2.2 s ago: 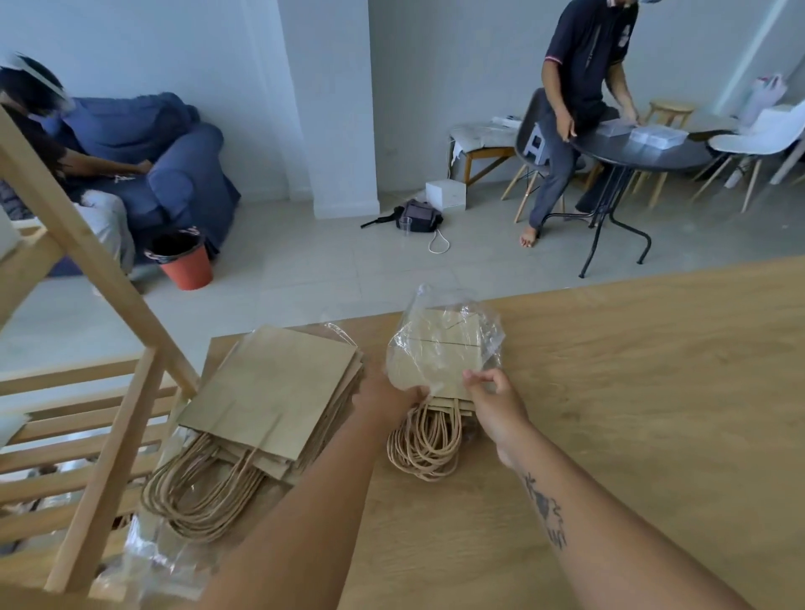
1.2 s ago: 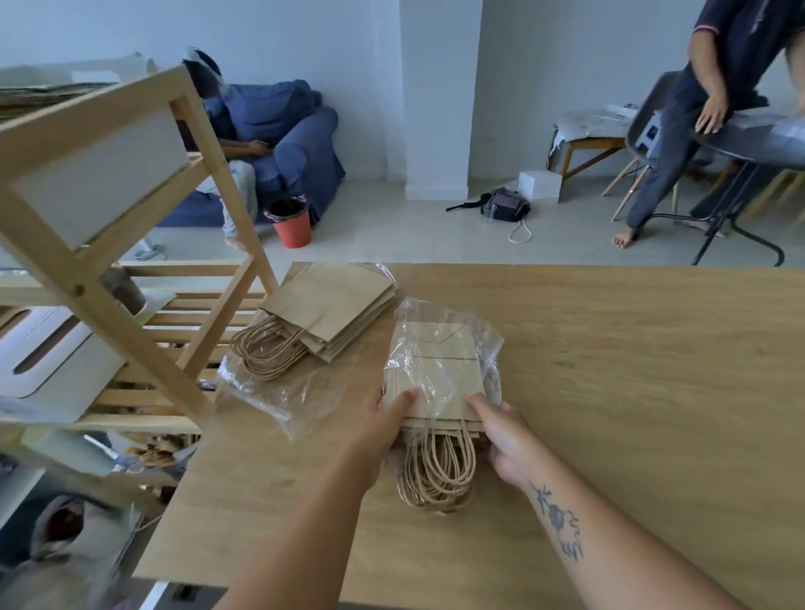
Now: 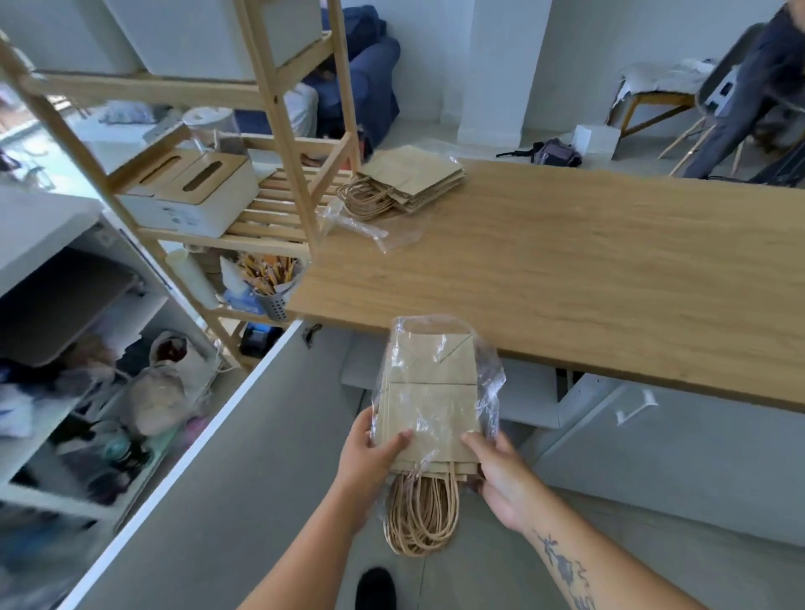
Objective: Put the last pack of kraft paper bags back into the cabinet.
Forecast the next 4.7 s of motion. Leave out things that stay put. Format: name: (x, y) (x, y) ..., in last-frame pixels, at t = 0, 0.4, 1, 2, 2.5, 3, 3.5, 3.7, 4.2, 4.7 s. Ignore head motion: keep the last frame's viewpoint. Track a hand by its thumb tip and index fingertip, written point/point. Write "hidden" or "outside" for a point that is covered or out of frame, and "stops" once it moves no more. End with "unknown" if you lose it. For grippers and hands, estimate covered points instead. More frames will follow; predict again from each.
small plastic-wrapped pack of kraft paper bags: (431, 421) (391, 470) (381, 391) (375, 338) (356, 356) (356, 356) hidden hidden hidden hidden
large plastic-wrapped pack of kraft paper bags: (400, 182) (400, 182) (400, 182) (400, 182) (400, 182) (400, 182) (404, 180) (406, 197) (413, 212) (432, 269)
left hand: (413, 434)/(395, 412) (374, 486)/(358, 469) (359, 388)/(346, 391) (353, 375)/(346, 380) (326, 349)/(329, 356) (350, 233)/(348, 231) (406, 166)/(400, 153) (399, 162)/(378, 150) (405, 176)/(380, 180) (421, 222)/(391, 226)
right hand: (459, 437)/(463, 430) (416, 480)/(427, 471) (402, 392)/(399, 396) (387, 338)/(411, 340) (362, 343)/(361, 354) (419, 236)/(419, 246) (462, 168)/(464, 168) (452, 166)/(461, 168) (457, 179)/(464, 172) (480, 232)/(487, 223)

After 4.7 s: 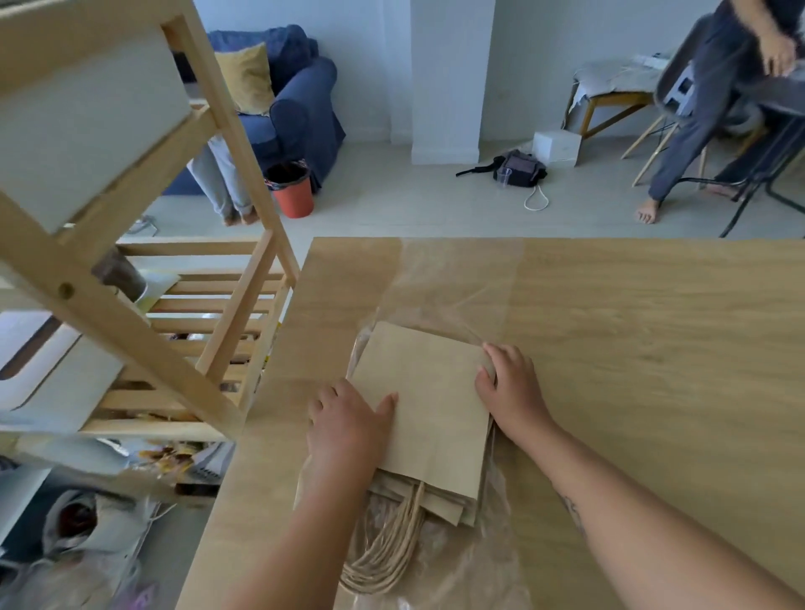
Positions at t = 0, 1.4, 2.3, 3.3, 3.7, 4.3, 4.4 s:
large plastic-wrapped pack of kraft paper bags: (418, 434) (418, 462) (412, 482) (424, 499) (417, 522) (406, 529) (406, 530)
left hand: (392, 389)/(346, 390) (473, 434)/(434, 390) (256, 478)/(244, 446) (322, 586)/(235, 582) outside outside outside
right hand: (480, 375)/(487, 352) (516, 250)/(514, 243) (503, 555)/(485, 526) outside outside outside outside

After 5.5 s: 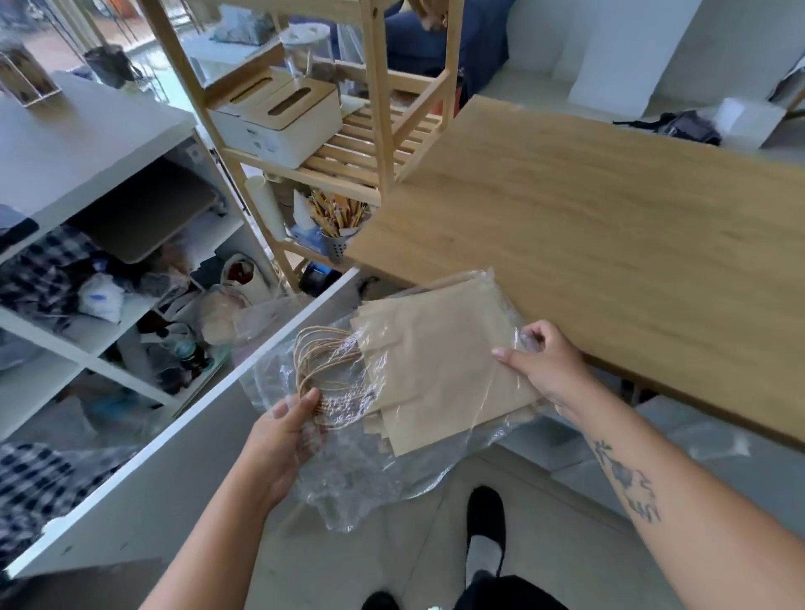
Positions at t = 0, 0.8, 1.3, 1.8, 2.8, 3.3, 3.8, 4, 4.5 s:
large plastic-wrapped pack of kraft paper bags: (421, 371) (423, 448) (458, 390) (486, 360) (499, 338) (494, 345) stops
white cabinet door: (214, 472) (214, 472) (214, 472) (214, 472) (214, 472) (214, 472) (156, 517) (136, 530) outside
left hand: (320, 396)/(320, 403) (364, 487)/(362, 498) (433, 427)/(429, 439) (450, 394)/(450, 402) (476, 374)/(462, 375) (406, 384)/(406, 379) (159, 465)/(134, 440) (124, 496)/(124, 473) (260, 578)/(245, 586)
right hand: (493, 349)/(519, 338) (493, 426)/(510, 405) (491, 375)/(497, 354) (484, 425)/(488, 380) (512, 385)/(497, 351) (452, 410)/(452, 377) (257, 404)/(233, 370) (250, 419)/(209, 392) (285, 483)/(293, 442)

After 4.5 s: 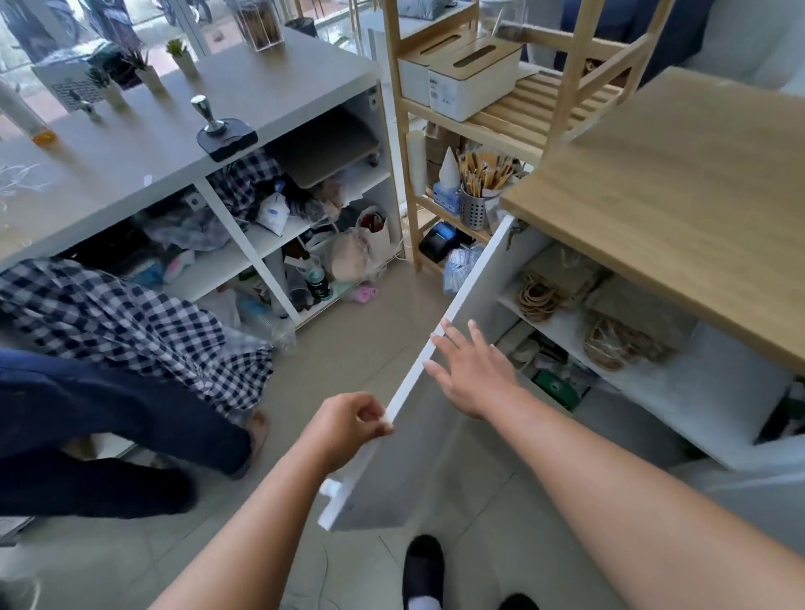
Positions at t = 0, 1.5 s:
white cabinet door: (425, 409) (610, 379)
left hand: (393, 424)/(383, 423) (657, 328)/(665, 268)
right hand: (427, 359)/(433, 335) (727, 394)/(795, 361)

